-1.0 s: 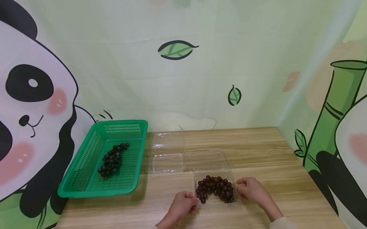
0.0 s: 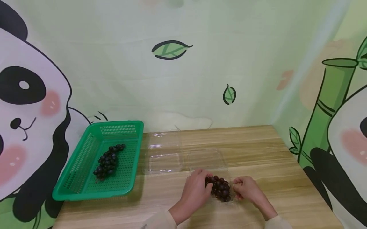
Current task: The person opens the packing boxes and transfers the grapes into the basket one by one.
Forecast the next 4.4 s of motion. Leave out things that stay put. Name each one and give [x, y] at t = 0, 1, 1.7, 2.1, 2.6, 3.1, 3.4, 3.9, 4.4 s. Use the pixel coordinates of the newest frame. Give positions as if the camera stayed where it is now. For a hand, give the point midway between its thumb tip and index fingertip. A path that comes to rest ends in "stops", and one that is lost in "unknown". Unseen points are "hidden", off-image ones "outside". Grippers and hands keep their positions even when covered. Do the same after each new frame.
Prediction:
left hand: [208, 175] [224, 180] [224, 185] [223, 185] [223, 186] [223, 184] [222, 183] [225, 180] [223, 176]

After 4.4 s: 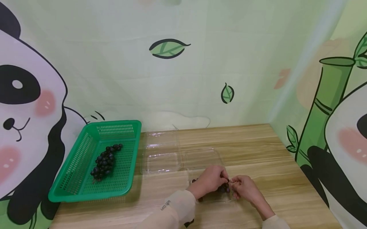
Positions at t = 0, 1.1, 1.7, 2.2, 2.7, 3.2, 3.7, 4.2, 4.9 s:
bunch of red grapes: [212, 190] [212, 190] [212, 190] [212, 188] [215, 183] [219, 177] [220, 174] [219, 169] [218, 166]
left hand: [221, 175] [218, 177] [217, 178] [219, 174] [219, 168] [219, 161] [220, 157] [219, 151] [218, 147]

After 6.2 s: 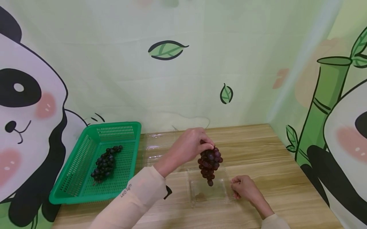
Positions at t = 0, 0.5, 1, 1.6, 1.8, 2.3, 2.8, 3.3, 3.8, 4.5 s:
bunch of red grapes: [210, 163] [204, 163] [196, 162] [185, 159] [180, 159] [171, 158] [163, 155] [150, 154] [139, 153] [124, 153]
left hand: [209, 145] [203, 145] [195, 144] [184, 142] [180, 142] [170, 141] [160, 137] [148, 136] [137, 135] [121, 134]

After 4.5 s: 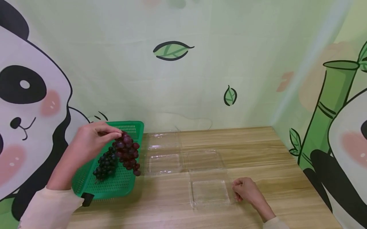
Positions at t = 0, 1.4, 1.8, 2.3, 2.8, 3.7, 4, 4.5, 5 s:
bunch of red grapes: [127, 152] [106, 159] [108, 162] [108, 165] [110, 168] [113, 169] [115, 168] [118, 165] [120, 162]
left hand: [124, 133] [104, 142] [104, 146] [107, 150] [109, 154] [113, 152] [114, 150] [118, 146] [120, 144]

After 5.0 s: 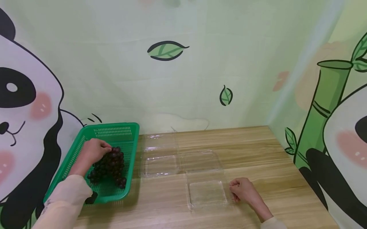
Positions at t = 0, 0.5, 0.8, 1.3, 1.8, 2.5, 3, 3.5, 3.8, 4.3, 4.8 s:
bunch of red grapes: [115, 165] [117, 164] [117, 163] [117, 163] [119, 162] [120, 161] stops

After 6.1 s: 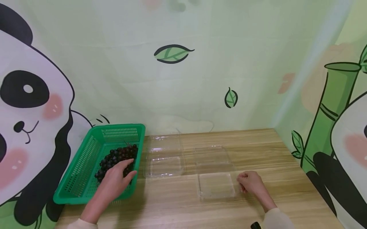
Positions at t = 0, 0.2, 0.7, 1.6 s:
clear plastic clamshell box: [214, 171] [215, 168] [214, 163] [213, 156]
left hand: [138, 162] [140, 164] [146, 167] [154, 174]
right hand: [232, 175] [233, 174] [232, 168] [228, 160]

